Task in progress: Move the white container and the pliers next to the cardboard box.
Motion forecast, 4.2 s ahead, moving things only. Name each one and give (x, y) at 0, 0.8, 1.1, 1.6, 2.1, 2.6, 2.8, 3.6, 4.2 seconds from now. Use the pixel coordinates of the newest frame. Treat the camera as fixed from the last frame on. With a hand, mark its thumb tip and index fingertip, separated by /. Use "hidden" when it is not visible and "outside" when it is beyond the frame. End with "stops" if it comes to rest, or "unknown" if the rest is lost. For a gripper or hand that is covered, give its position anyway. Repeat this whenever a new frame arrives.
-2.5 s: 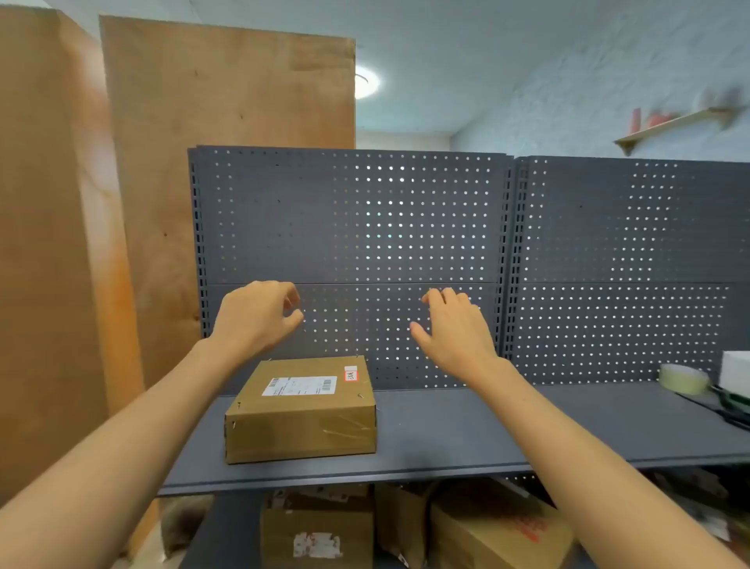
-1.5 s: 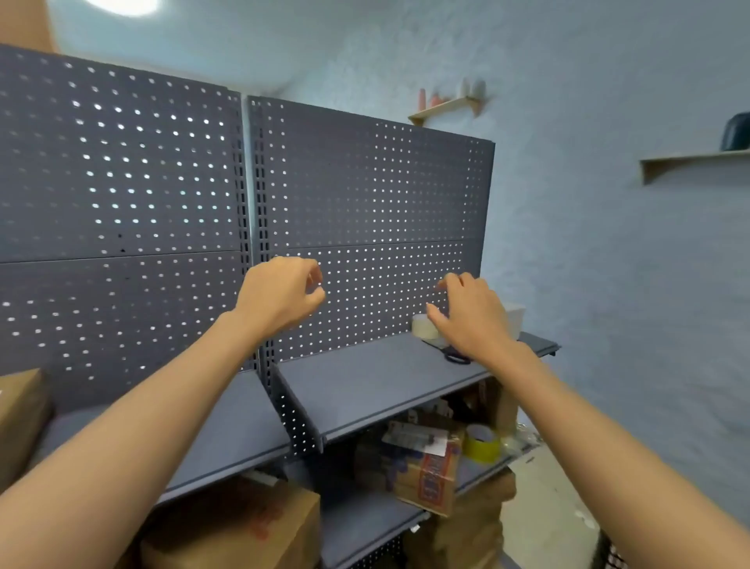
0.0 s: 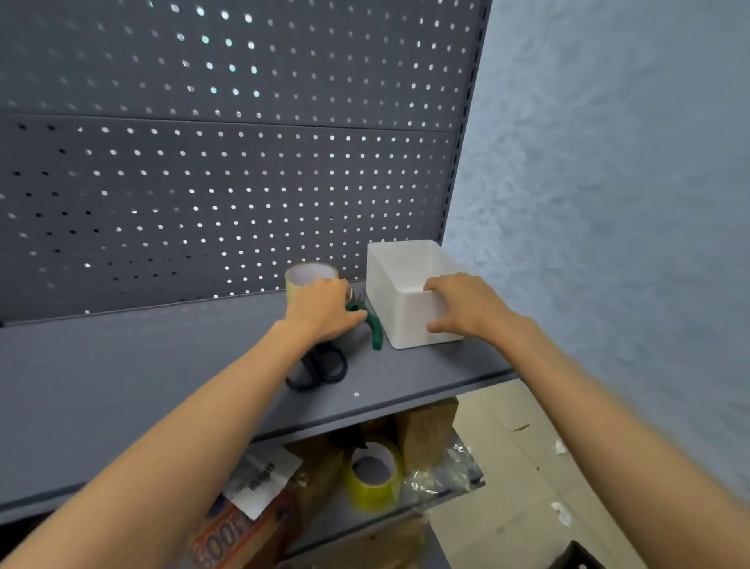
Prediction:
white plastic container: (412, 293) (437, 282) (418, 243) (166, 227) outside outside outside outside outside
green-handled needle-nose pliers: (367, 319) (358, 304) (325, 270) outside outside outside outside outside outside
left hand: (363, 309)/(343, 302) (388, 326)/(351, 327) (353, 291)/(314, 280) (51, 293)/outside outside outside unknown
right hand: (430, 323)/(429, 297) (436, 307)/(440, 295) (417, 271)/(419, 257) (196, 262)/(190, 241) outside outside outside outside unknown

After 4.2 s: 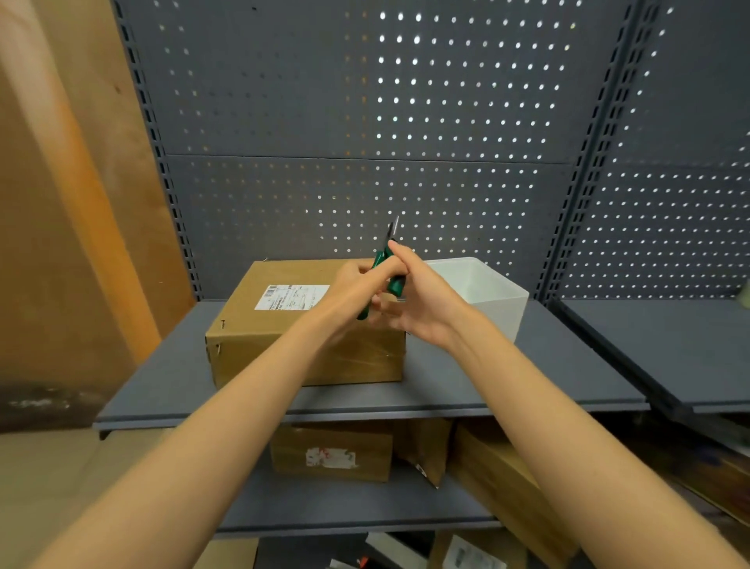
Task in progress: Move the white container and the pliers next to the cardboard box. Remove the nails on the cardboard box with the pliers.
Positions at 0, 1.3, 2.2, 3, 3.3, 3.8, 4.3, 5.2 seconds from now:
green-handled needle-nose pliers: (388, 258) (409, 257) (399, 262) (391, 238) (440, 237) (471, 267) (435, 271) (422, 311)
metal nail: hidden (379, 258) (375, 258) (362, 227) (413, 226) (443, 272) hidden hidden
left hand: (411, 266)/(399, 283) (370, 272)/(353, 266) (367, 274)/(352, 267) (368, 273)/(354, 264) (368, 273)/(354, 264) (367, 274)/(353, 265) (367, 274)/(353, 267) (389, 329)/(355, 307)
right hand: (377, 243)/(364, 269) (407, 268)/(423, 248) (397, 273)/(409, 260) (389, 251)/(398, 226) (438, 253)/(449, 230) (471, 284)/(482, 259) (440, 290)/(444, 264) (430, 342)/(425, 299)

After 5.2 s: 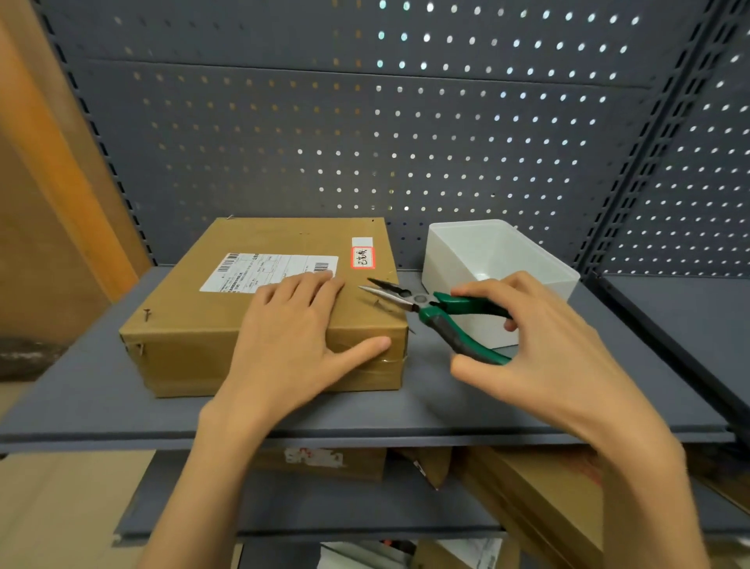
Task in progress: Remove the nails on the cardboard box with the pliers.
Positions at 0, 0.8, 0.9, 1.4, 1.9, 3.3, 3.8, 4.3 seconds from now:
green-handled needle-nose pliers: (434, 307) (436, 318) (436, 318) (393, 280) (487, 245) (448, 289) stops
metal nail: (381, 305) (383, 307) (382, 305) (348, 273) (453, 236) hidden hidden hidden
left hand: (385, 328)/(340, 288) (388, 334)/(353, 294) (391, 336)/(348, 292) (389, 338)/(347, 295) (391, 335)/(347, 289) (403, 315)/(359, 291) (405, 311)/(362, 292) (407, 311)/(362, 293)
right hand: (445, 360)/(438, 287) (455, 371)/(434, 304) (453, 373)/(435, 304) (399, 329)/(393, 264) (483, 286)/(497, 232) (455, 332)/(456, 269) (460, 338)/(455, 270) (462, 331)/(446, 284)

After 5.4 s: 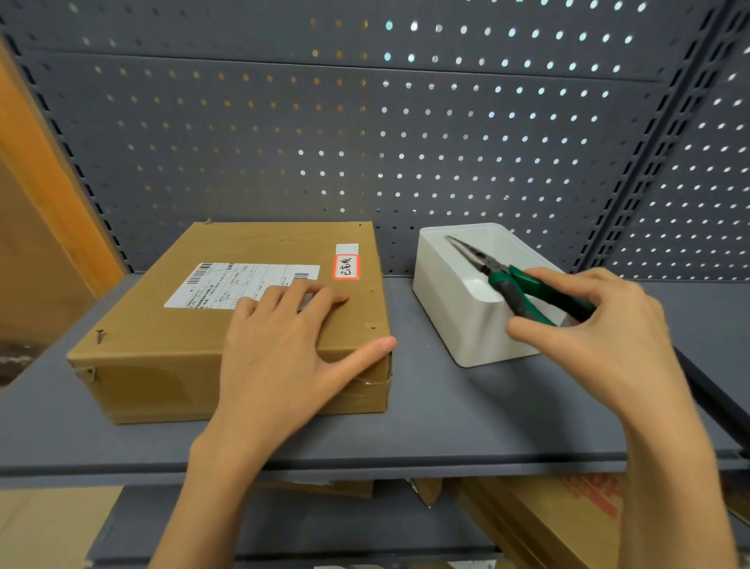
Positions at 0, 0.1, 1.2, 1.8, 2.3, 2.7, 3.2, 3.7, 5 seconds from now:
green-handled needle-nose pliers: (504, 276) (529, 276) (378, 269) (311, 264) (327, 253) (322, 245) (321, 239) (319, 239) (310, 242)
left hand: (389, 331)/(343, 306) (389, 331)/(343, 306) (348, 328)/(310, 304) (262, 318)/(239, 277) (269, 303)/(256, 251) (273, 291)/(266, 243) (274, 290)/(265, 237) stops
right hand: (506, 321)/(510, 266) (528, 315)/(541, 262) (384, 318)/(385, 246) (312, 307)/(321, 244) (325, 288)/(338, 232) (321, 274)/(334, 225) (323, 265)/(325, 220) (320, 268)/(323, 226) (301, 263)/(322, 241)

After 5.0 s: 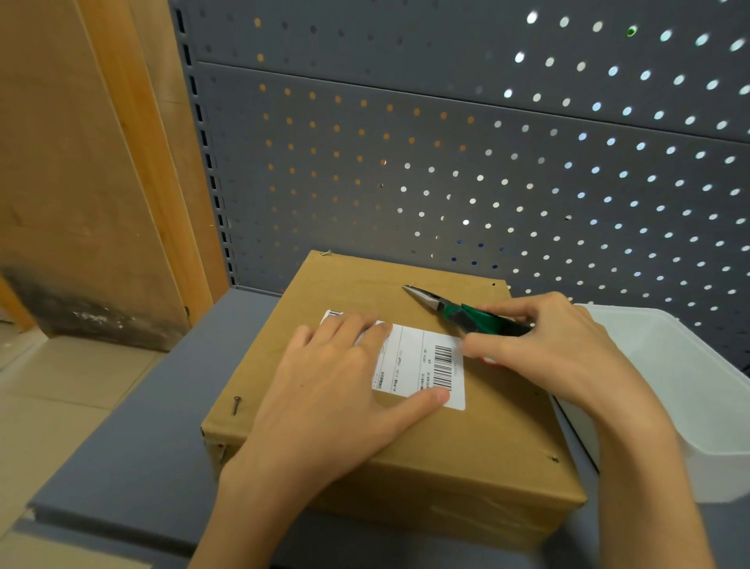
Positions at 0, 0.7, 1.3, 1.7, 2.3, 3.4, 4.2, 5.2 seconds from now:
green-handled needle-nose pliers: (459, 312) (457, 301) (517, 308) (693, 358) (736, 419) (671, 386) (395, 283) (367, 272)
small metal nail: (405, 286) (396, 265) (455, 257) (626, 295) hidden hidden hidden hidden
left hand: (451, 399)/(411, 299) (450, 398)/(410, 301) (464, 393)/(421, 323) (533, 409)/(479, 347) (549, 423)/(487, 351) (549, 416)/(486, 346) (353, 354)/(308, 306) (377, 375)/(320, 308)
right hand: (455, 343)/(465, 307) (463, 344)/(461, 317) (504, 348)/(511, 304) (689, 401)/(703, 354) (727, 466)/outside (663, 443)/(694, 368) (387, 313)/(400, 273) (358, 291)/(386, 278)

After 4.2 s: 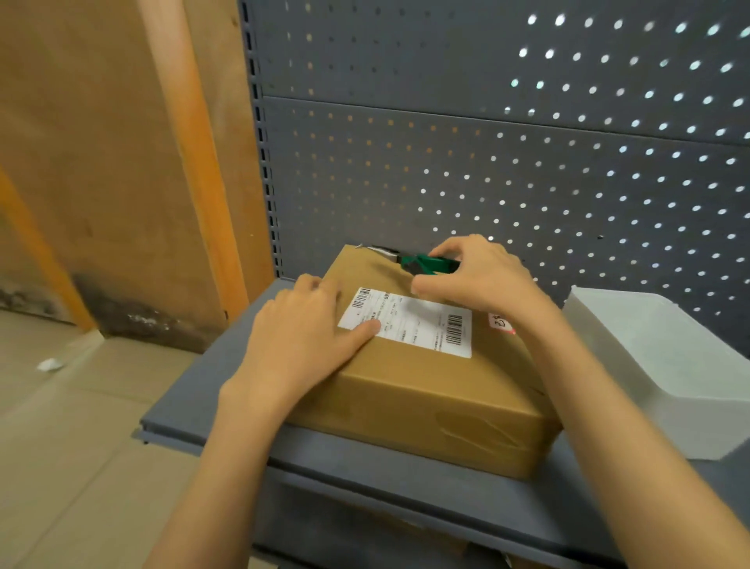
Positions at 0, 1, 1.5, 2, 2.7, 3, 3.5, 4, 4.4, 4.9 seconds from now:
green-handled needle-nose pliers: (415, 262) (392, 258) (386, 256) (387, 254) (438, 255) (447, 255) (628, 277) (678, 334) (486, 303) (404, 362)
metal nail: (360, 246) (363, 248) (359, 248) (358, 247) (389, 243) (401, 240) (583, 241) hidden hidden hidden
left hand: (381, 314)/(345, 281) (400, 328)/(354, 284) (398, 330)/(351, 286) (398, 331)/(349, 287) (398, 330)/(348, 289) (397, 328)/(349, 287) (406, 315)/(348, 293) (419, 316)/(359, 290) (387, 352)/(354, 299) (361, 391)/(344, 303)
right hand: (408, 283)/(420, 256) (385, 271)/(408, 264) (381, 263)/(401, 266) (387, 262)/(409, 273) (434, 265)/(449, 278) (445, 267)/(450, 261) (617, 297)/(645, 278) (664, 361)/(711, 329) (489, 350)/(490, 290) (424, 407)/(404, 338)

